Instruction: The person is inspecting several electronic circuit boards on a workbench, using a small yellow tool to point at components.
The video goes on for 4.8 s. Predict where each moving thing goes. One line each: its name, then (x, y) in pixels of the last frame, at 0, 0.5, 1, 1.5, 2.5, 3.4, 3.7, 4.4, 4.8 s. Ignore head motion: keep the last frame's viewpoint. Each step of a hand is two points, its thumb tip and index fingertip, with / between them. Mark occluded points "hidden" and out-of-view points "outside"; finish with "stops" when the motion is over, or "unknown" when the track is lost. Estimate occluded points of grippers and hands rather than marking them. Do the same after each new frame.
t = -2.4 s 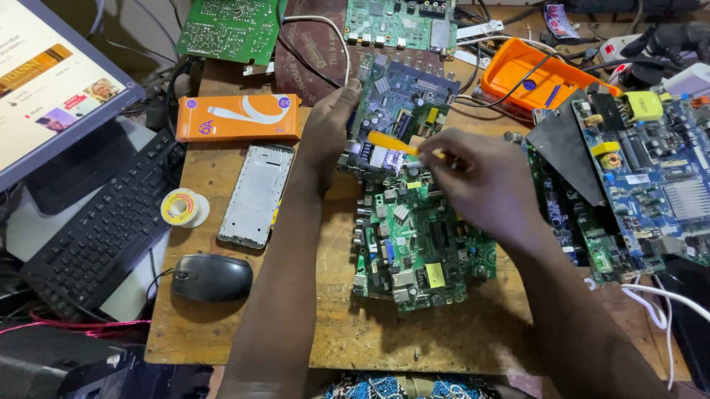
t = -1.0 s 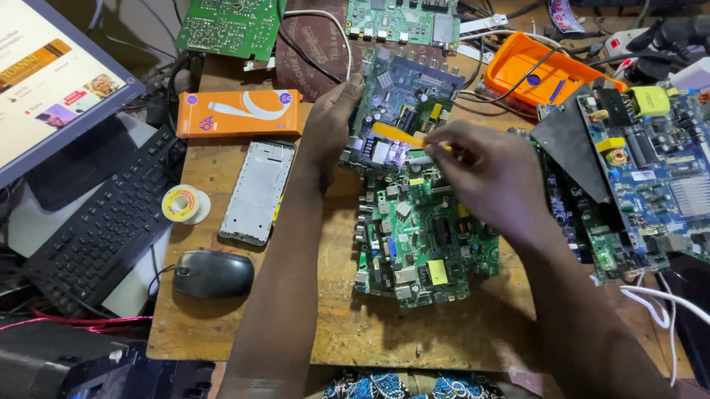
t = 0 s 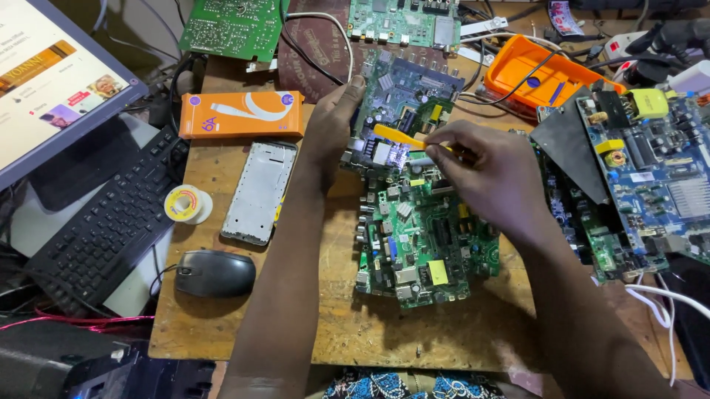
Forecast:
small dark green circuit board: (404, 112) (399, 112) (413, 117) (392, 99) (414, 98) (408, 100) (407, 100) (402, 104) (391, 100)
yellow toothbrush-like tool: (415, 142) (421, 157) (427, 174) (434, 194) (467, 95) (473, 95) (473, 97) (470, 105) (461, 105)
left hand: (373, 75)/(380, 76) (357, 80)/(369, 78) (366, 85)/(382, 82) (342, 76)/(352, 70) (402, 97)/(396, 78) (400, 94)/(390, 75) (399, 95)/(387, 74) (396, 100)/(385, 81) (382, 94)/(368, 75)
right hand: (435, 158)/(429, 146) (494, 338)/(481, 244) outside (487, 228)/(486, 207) (479, 117)/(474, 98) (482, 122)/(480, 102) (482, 124)/(481, 106) (477, 131)/(465, 121) (469, 133)/(459, 118)

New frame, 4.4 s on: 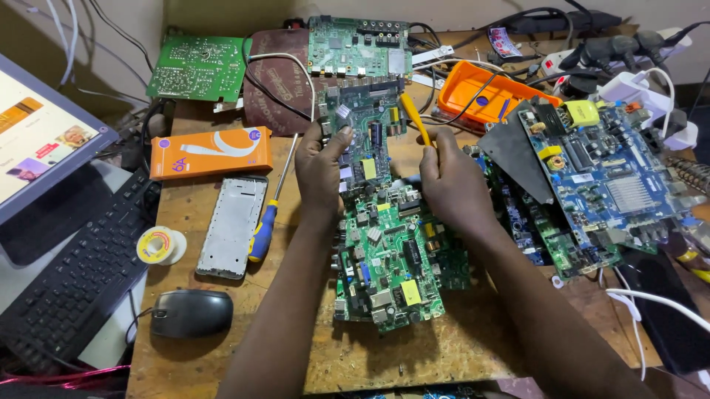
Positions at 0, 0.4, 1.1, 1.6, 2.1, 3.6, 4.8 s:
small dark green circuit board: (361, 131) (350, 128) (347, 130) (344, 127) (338, 122) (324, 118) (318, 112)
yellow toothbrush-like tool: (420, 127) (412, 129) (406, 133) (410, 131) (411, 129) (396, 158) (393, 168)
left hand: (353, 128)/(343, 111) (340, 123)/(326, 107) (336, 123)/(328, 112) (328, 120)/(323, 117) (326, 115)/(330, 118) (305, 118)/(301, 116) (296, 115)/(292, 111)
right hand: (429, 151)/(419, 142) (422, 153)/(412, 140) (419, 154)/(410, 146) (425, 154)/(405, 150) (426, 152)/(406, 147) (410, 170)/(395, 160) (413, 179)/(394, 176)

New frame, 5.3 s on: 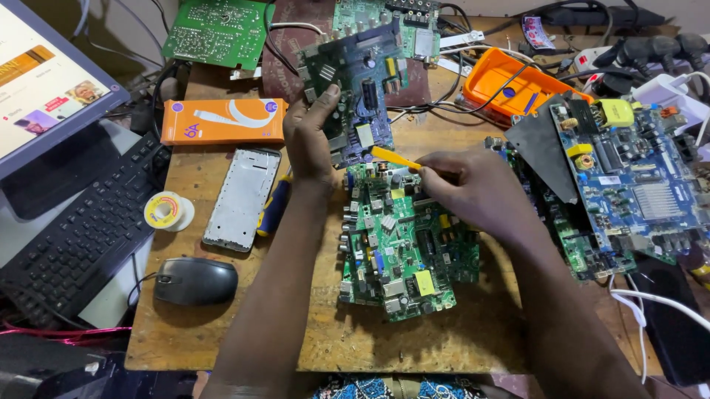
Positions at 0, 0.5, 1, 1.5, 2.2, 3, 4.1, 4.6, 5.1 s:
small dark green circuit board: (351, 89) (349, 89) (409, 88) (356, 107) (351, 110) (332, 108) (321, 109) (321, 107) (329, 112)
yellow toothbrush-like tool: (408, 163) (440, 127) (460, 105) (402, 141) (421, 132) (394, 164) (393, 166) (412, 146) (392, 162)
left hand: (335, 83)/(323, 75) (330, 83)/(323, 76) (388, 98)/(391, 99) (361, 101)/(405, 96) (347, 102)/(390, 84) (321, 112)/(364, 89) (316, 111)/(359, 85) (310, 116)/(360, 80) (342, 171)/(361, 87)
right hand: (429, 174)/(414, 170) (450, 144)/(439, 144) (435, 144)/(434, 124) (417, 165)/(408, 144) (429, 156)/(419, 138) (419, 176)/(405, 161) (412, 182)/(400, 170) (425, 167)/(413, 152) (409, 178)/(397, 162)

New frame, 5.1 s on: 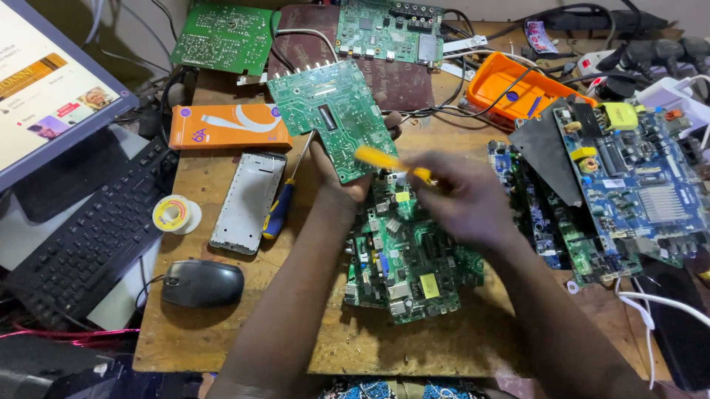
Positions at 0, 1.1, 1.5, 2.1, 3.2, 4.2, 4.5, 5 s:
small dark green circuit board: (335, 115) (359, 119) (365, 117) (384, 120) (404, 123) (397, 128) (393, 128) (399, 132)
yellow toothbrush-like tool: (398, 165) (407, 156) (404, 157) (435, 122) (466, 99) (452, 113) (447, 120) (441, 134)
left hand: (348, 174)/(367, 91) (353, 125)/(390, 99) (360, 114)/(400, 97) (379, 123)/(402, 117) (383, 102)/(419, 106) (380, 114)/(410, 112) (384, 111)/(408, 112) (398, 111)/(411, 91)
right hand: (415, 181)/(403, 165) (420, 169)/(411, 150) (417, 170)/(410, 151) (441, 147)/(440, 126) (475, 122)/(472, 103) (462, 137)/(459, 118) (458, 142)/(456, 121) (451, 153)/(448, 132)

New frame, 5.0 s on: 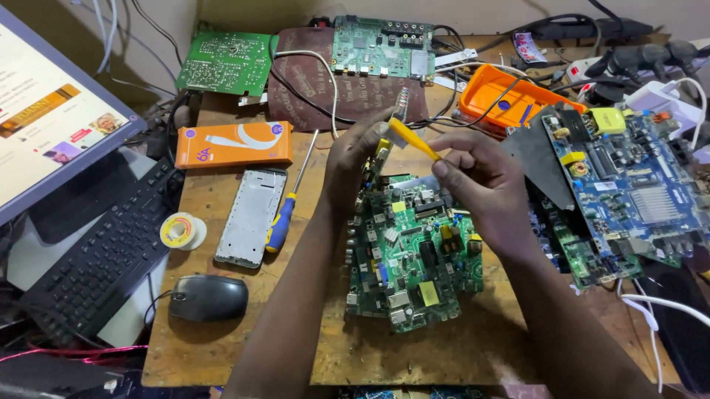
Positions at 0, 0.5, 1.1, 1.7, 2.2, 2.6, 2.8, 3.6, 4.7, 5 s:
small dark green circuit board: (385, 146) (402, 144) (401, 144) (406, 133) (378, 126) (361, 120) (383, 129) (391, 130) (368, 121) (397, 133)
yellow toothbrush-like tool: (423, 146) (447, 117) (443, 116) (439, 131) (430, 139) (423, 145) (428, 141) (433, 138) (426, 138) (436, 133)
left hand: (382, 127)/(395, 107) (400, 138)/(408, 106) (398, 138)/(403, 103) (408, 150)/(380, 99) (385, 134)/(353, 88) (368, 132)/(334, 87) (385, 141)/(353, 90) (393, 143)/(363, 91) (376, 130)/(340, 84) (398, 144)/(369, 94)
right hand: (434, 164)/(429, 144) (456, 136)/(448, 120) (451, 140)/(447, 122) (447, 141)/(438, 130) (439, 151)/(429, 139) (434, 154)/(423, 143) (437, 151)/(427, 140) (441, 149)/(431, 138) (437, 152)/(429, 144) (446, 145)/(435, 134)

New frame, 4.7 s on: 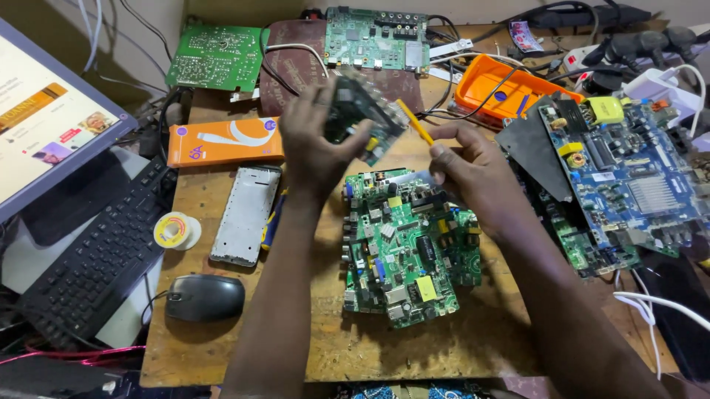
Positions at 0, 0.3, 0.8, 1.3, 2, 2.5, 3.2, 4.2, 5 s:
small dark green circuit board: (364, 116) (394, 129) (382, 123) (370, 119) (380, 122) (400, 134) (369, 117) (396, 123) (403, 123)
yellow toothbrush-like tool: (424, 133) (434, 128) (433, 128) (428, 133) (430, 131) (437, 130) (444, 137) (453, 111) (442, 133)
left hand: (372, 125)/(335, 79) (395, 140)/(364, 89) (387, 136)/(355, 88) (376, 132)/(342, 86) (385, 135)/(353, 87) (400, 143)/(370, 91) (373, 124)/(332, 74) (404, 184)/(387, 90) (408, 175)/(388, 89)
right hand: (435, 147)/(426, 139) (444, 140)/(433, 129) (445, 140)/(433, 128) (443, 144)/(432, 132) (443, 143)/(431, 131) (446, 139)/(435, 127) (441, 143)/(426, 128) (458, 132)/(449, 111) (444, 135)/(433, 160)

